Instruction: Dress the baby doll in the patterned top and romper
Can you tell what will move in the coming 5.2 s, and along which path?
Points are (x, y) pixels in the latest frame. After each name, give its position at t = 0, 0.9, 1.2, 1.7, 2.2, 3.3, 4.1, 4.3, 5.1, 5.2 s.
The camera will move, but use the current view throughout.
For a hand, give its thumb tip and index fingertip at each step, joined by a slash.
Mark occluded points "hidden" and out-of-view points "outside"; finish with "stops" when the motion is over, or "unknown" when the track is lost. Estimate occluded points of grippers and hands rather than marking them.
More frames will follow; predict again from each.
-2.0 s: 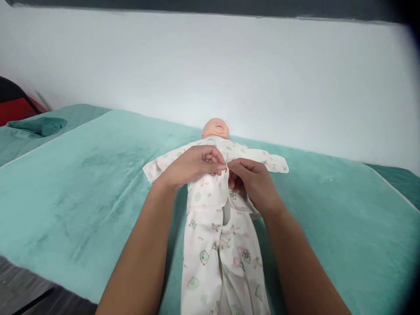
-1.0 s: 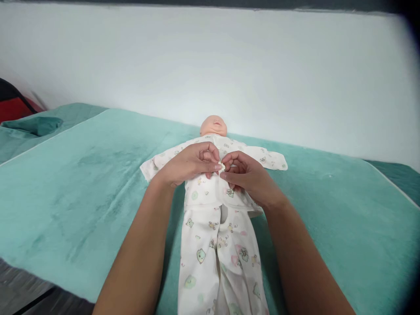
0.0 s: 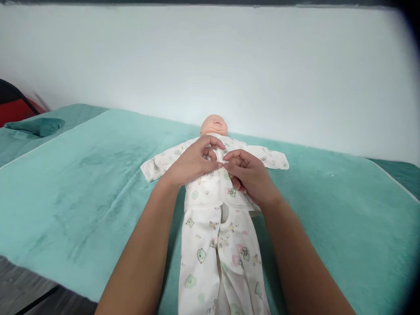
white patterned baby top: (215, 180) (214, 177) (213, 174) (214, 171) (216, 168) (216, 176) (217, 176) (216, 176) (217, 166) (217, 167)
left hand: (222, 166)/(222, 152) (221, 149)/(221, 149) (219, 153)/(222, 151) (224, 151)/(221, 148) (210, 151)/(219, 144) (210, 146)/(218, 135) (210, 147)/(218, 135) (210, 147)/(219, 135) (154, 174)/(142, 161) (152, 174)/(142, 162)
right hand: (224, 164)/(225, 162) (227, 161)/(233, 170) (223, 181)/(234, 189) (222, 185)/(232, 194) (208, 186)/(224, 200) (217, 156)/(217, 143) (215, 148)/(211, 141) (216, 148)/(212, 142) (275, 168)/(281, 159) (277, 166)/(285, 161)

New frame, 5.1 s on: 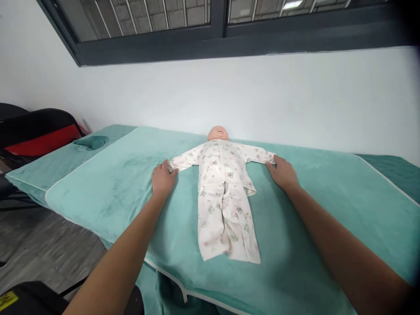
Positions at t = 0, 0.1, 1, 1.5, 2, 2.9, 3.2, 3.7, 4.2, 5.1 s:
left hand: (176, 169)/(167, 161) (175, 169)/(168, 161) (170, 161)/(169, 156) stops
right hand: (268, 162)/(274, 156) (269, 161)/(277, 158) (280, 159)/(281, 152) (262, 162)/(264, 155) (239, 187)/(239, 169) (217, 269)/(215, 277) (244, 261)/(251, 249) (254, 278)/(253, 280) (233, 231)/(226, 221) (215, 261)/(215, 248)

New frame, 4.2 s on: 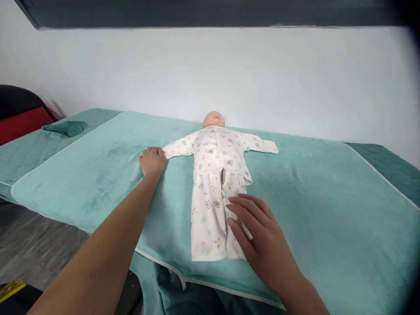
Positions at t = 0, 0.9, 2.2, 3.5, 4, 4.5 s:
white patterned baby top: (219, 150) (217, 150) (216, 151) (229, 144) stops
white patterned baby pants: (218, 212) (219, 212) (220, 216) (222, 205) stops
baby doll: (214, 120) (214, 120) (214, 120) (231, 116) stops
left hand: (159, 150)/(161, 153) (159, 150)/(161, 152) (157, 152)/(158, 149) (212, 154)/(209, 143) (211, 155)/(210, 146) (207, 152)/(207, 148)
right hand: (233, 222)/(226, 212) (215, 253)/(214, 240) (241, 153)/(240, 158) (248, 152)/(251, 160) (248, 147)/(247, 148) (250, 147)/(247, 148)

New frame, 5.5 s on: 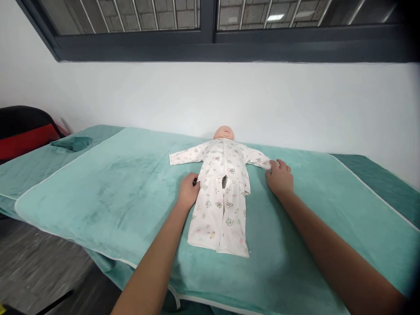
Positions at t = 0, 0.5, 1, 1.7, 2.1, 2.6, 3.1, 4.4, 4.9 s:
left hand: (201, 181)/(202, 181) (199, 178)/(199, 178) (199, 179)/(199, 177) (198, 180)/(198, 177) (196, 181)/(194, 180) (196, 182)/(194, 183) (196, 183)/(194, 183) outside unknown
right hand: (269, 170)/(270, 162) (286, 167)/(282, 158) (280, 166)/(283, 164) (253, 175)/(253, 176) (244, 192)/(247, 196) (245, 190)/(249, 193) (246, 191)/(253, 198) (242, 263)/(251, 273) (248, 294)/(256, 310)

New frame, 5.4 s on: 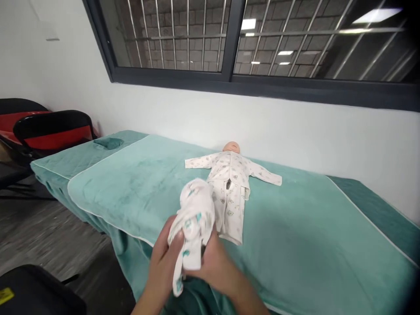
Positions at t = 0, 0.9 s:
white romper with teal print: (194, 223) (299, 190)
left hand: (173, 239)/(170, 226) (203, 245)/(207, 238)
right hand: (175, 281)/(197, 215) (283, 199)/(304, 183)

